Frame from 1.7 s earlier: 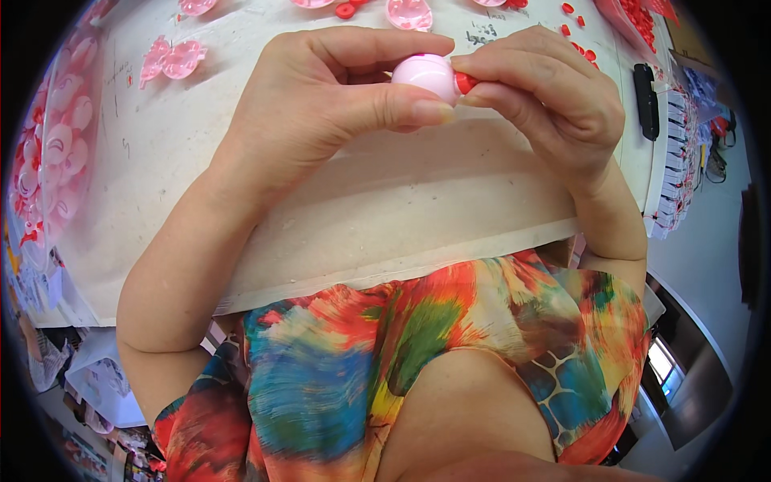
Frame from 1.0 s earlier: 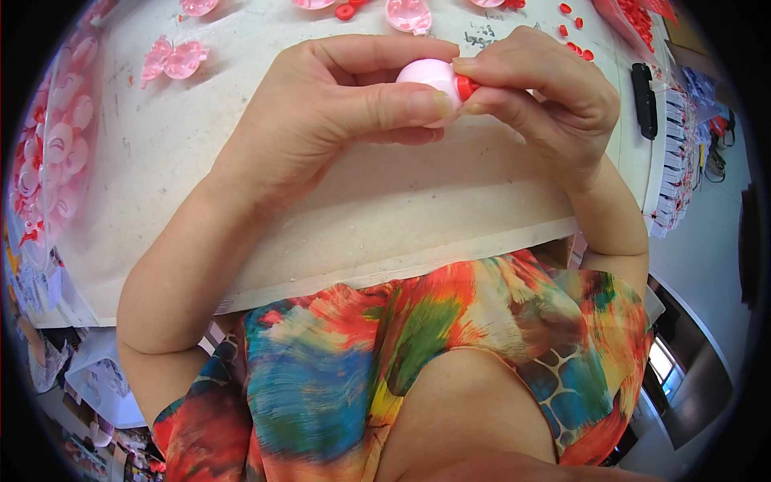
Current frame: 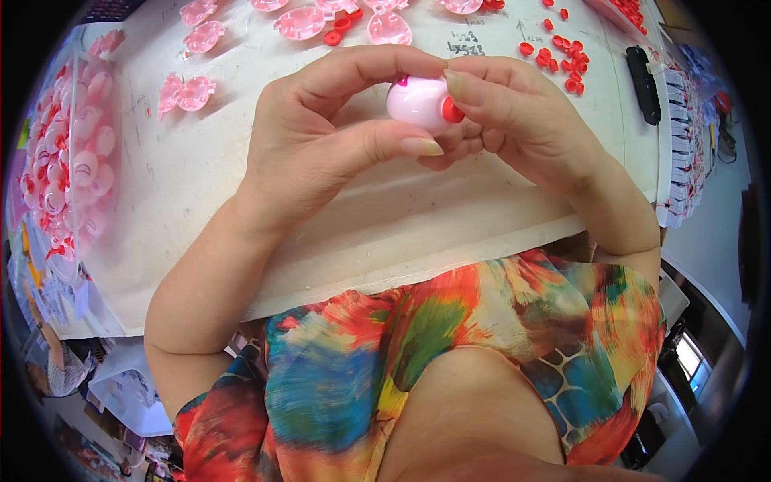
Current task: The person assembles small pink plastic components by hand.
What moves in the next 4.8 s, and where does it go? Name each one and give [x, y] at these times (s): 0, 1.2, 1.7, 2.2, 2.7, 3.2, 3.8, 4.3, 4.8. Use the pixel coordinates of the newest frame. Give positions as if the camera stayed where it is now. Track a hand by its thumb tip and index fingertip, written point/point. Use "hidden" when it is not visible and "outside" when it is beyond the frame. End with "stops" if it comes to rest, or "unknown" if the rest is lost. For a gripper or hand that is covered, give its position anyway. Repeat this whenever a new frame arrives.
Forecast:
pink plastic ball with smile print: [419, 104] [411, 62] [404, 86] [404, 96] [388, 58] [404, 71] [392, 75] [364, 75] [375, 66]
small red cap: [452, 110] [434, 45] [422, 76] [424, 90] [379, 32] [379, 49] hidden hidden hidden
left hand: [424, 140]/[426, 61] [397, 96]/[394, 23] [398, 119]/[407, 48] [396, 124]/[405, 54] [388, 71]/[387, 26] [402, 68]/[411, 35] [386, 93]/[379, 36] [379, 86]/[365, 38] [372, 64]/[387, 26]
right hand: [456, 72]/[408, 103] [465, 39]/[413, 45] [446, 51]/[400, 55] [438, 57]/[402, 77] [466, 36]/[427, 49] [424, 105]/[418, 39] [439, 76]/[439, 64] outside outside

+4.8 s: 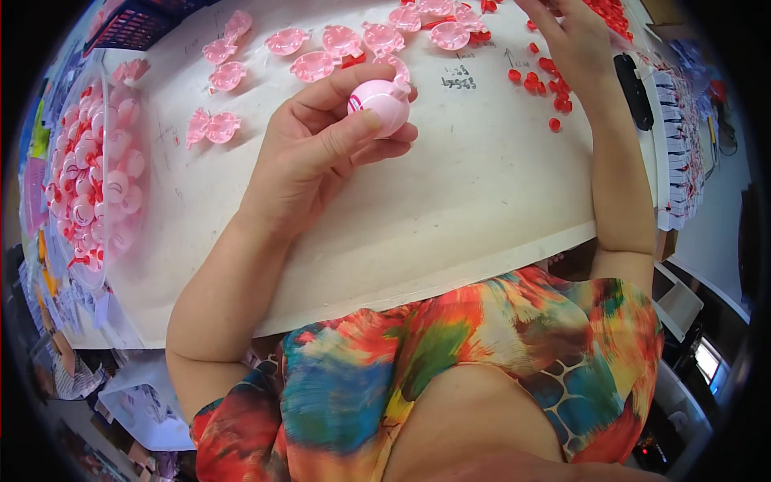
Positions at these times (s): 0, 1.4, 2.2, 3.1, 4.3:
pink plastic ball with smile print: [378, 107] [391, 117] [401, 119] [403, 122] [396, 98]
left hand: [375, 108]/[387, 70] [397, 124]/[402, 88] [398, 116]/[412, 88] [408, 135]/[412, 91] [401, 123]/[407, 75]
right hand: [518, 1]/outside [464, 103]/[452, 88] [454, 123]/[449, 88] [451, 93]/[453, 127] [446, 91]/[436, 108]

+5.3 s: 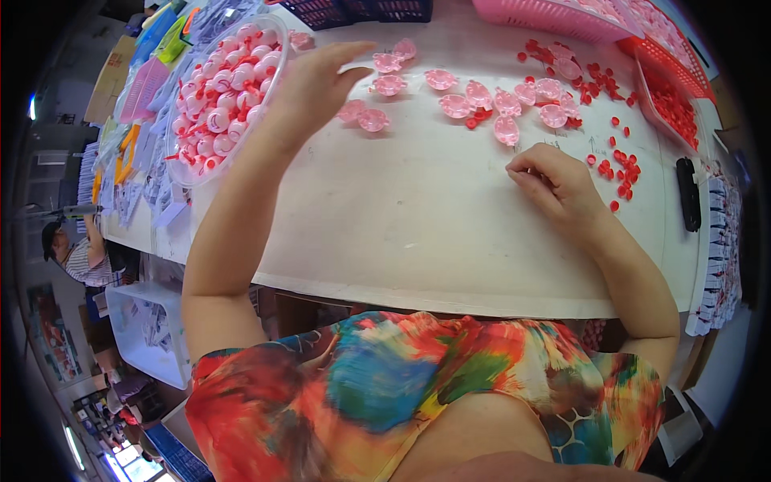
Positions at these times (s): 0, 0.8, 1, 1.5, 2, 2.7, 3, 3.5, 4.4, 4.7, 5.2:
pink shell piece with smile print: hidden [509, 131] [516, 148] [491, 158] [455, 113] [425, 83] [388, 64] [394, 52] [452, 106] [450, 106] [451, 116]
pink shell piece with smile print: hidden hidden hidden hidden [502, 124] [505, 156] stops
plain pink shell piece: hidden hidden hidden hidden hidden hidden hidden [465, 92] [473, 112] [477, 108] [466, 114]
left hand: [361, 63]/[364, 39] [486, 106]/[502, 129] [501, 129]/[508, 146] [482, 179]/[499, 139] [460, 131]/[462, 98] [428, 86]/[435, 71] [387, 64]/[396, 49] [396, 56]/[401, 39] [458, 126]/[457, 86] [457, 126]/[455, 87] [462, 134]/[461, 91]
right hand: [523, 178]/[522, 169] [542, 143]/[528, 143] [537, 151]/[532, 157] [531, 157]/[526, 157] [513, 130]/[509, 124] [540, 127]/[534, 118] [536, 37]/[530, 31] [467, 99]/[466, 90] [487, 116]/[479, 106] [488, 116]/[484, 104] [484, 124]/[483, 113]

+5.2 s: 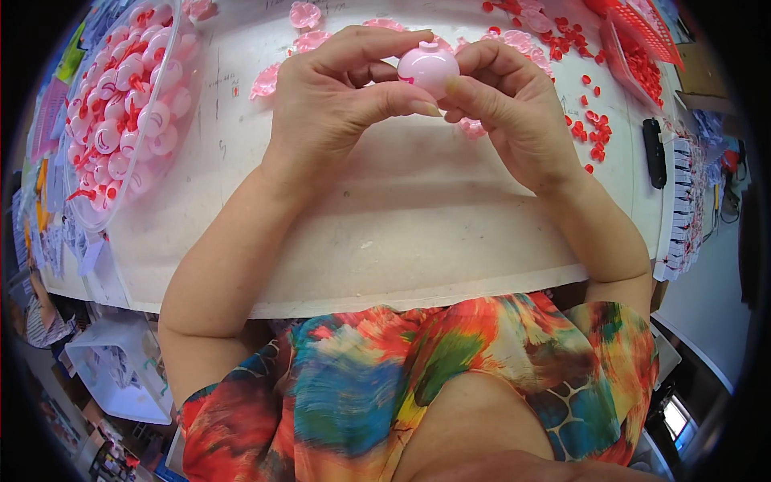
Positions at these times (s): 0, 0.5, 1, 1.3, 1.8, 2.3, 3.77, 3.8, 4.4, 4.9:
pink shell piece with smile print: [410, 72] [411, 71] [376, 32] [385, 35] [424, 61] [411, 58] [431, 87] [430, 84] [413, 64] [447, 103]
pink shell piece with smile print: [472, 127] [472, 127] [472, 127] [472, 127] [472, 127] [478, 100] [503, 144] [503, 144] [485, 137] [475, 108]
plain pink shell piece: [431, 70] [426, 76] [366, 26] [375, 31] [410, 57] [398, 54] [418, 81] [417, 77] [400, 60] [442, 101]
pink shell piece with smile print: hidden hidden [478, 57] [482, 52] [496, 61] [496, 70] [496, 70] [496, 70] [496, 70] hidden
left hand: [426, 96]/[421, 40] [417, 100]/[429, 36] [371, 25]/[369, 4] [379, 29]/[380, 10] [417, 53]/[426, 36] [404, 50]/[410, 32] [428, 82]/[432, 59] [425, 79]/[428, 55] [405, 60]/[407, 36] [445, 123]/[450, 70]
right hand: [461, 83]/[454, 68] [454, 92]/[453, 91] [513, 85]/[505, 69] [488, 61]/[487, 55] [518, 64]/[502, 60] [491, 122]/[482, 98] [515, 127]/[509, 117] [522, 120]/[520, 108] [486, 140]/[495, 120] [477, 138]/[482, 81]

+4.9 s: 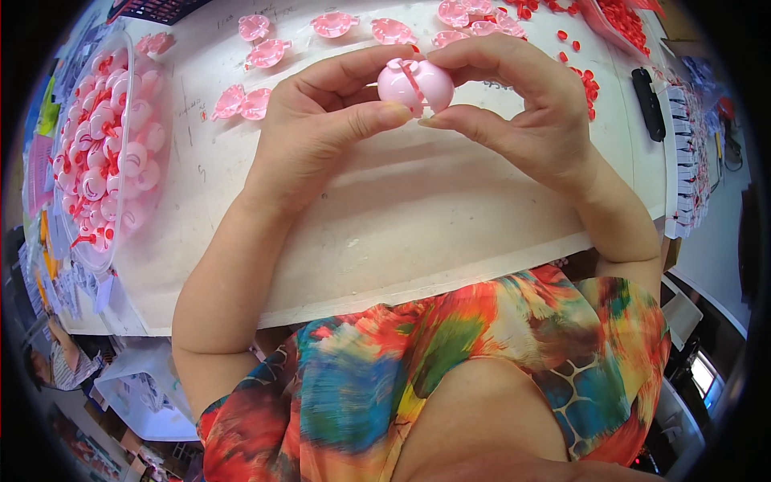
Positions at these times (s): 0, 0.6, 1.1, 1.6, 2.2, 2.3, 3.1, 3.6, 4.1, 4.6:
pink shell piece with smile print: [404, 87] [411, 89] [405, 104] [391, 93] [388, 67] [382, 65] [427, 104] [430, 120] [432, 128] [430, 133]
pink shell piece with smile print: [432, 86] [429, 87] [428, 110] [411, 97] [401, 69] [394, 65] [433, 104] [435, 125] [436, 133] [433, 137]
plain pink shell piece: [398, 86] [405, 87] [402, 99] [388, 88] [385, 65] [378, 63] [425, 100] [428, 116] [430, 125] [428, 130]
small red cap: hidden hidden hidden hidden hidden [449, 86] [457, 95] [463, 103] [458, 119] [457, 130]
left hand: [403, 108]/[402, 51] [414, 117]/[415, 57] [387, 105]/[400, 67] [382, 89]/[388, 55] [373, 61]/[393, 36] [370, 63]/[390, 39] [427, 105]/[434, 75] [434, 125]/[444, 86] [442, 138]/[447, 99] [441, 147]/[442, 103]
right hand: [444, 117]/[435, 56] [441, 116]/[437, 61] [435, 130]/[441, 89] [575, 33]/[572, 22] [458, 90]/[454, 86] [458, 83]/[455, 77] [484, 84]/[488, 71] [475, 113]/[464, 91] [465, 131]/[462, 103] [467, 138]/[457, 115]

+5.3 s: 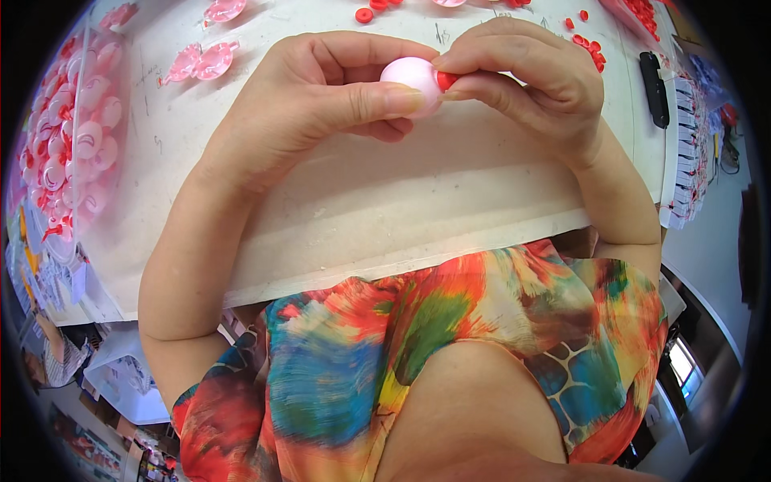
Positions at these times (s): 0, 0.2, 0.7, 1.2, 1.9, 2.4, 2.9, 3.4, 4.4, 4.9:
right hand: [456, 92]/[449, 65] [457, 94]/[447, 65] [457, 92]/[441, 66] [458, 86]/[433, 47] [458, 88]/[453, 61] unknown

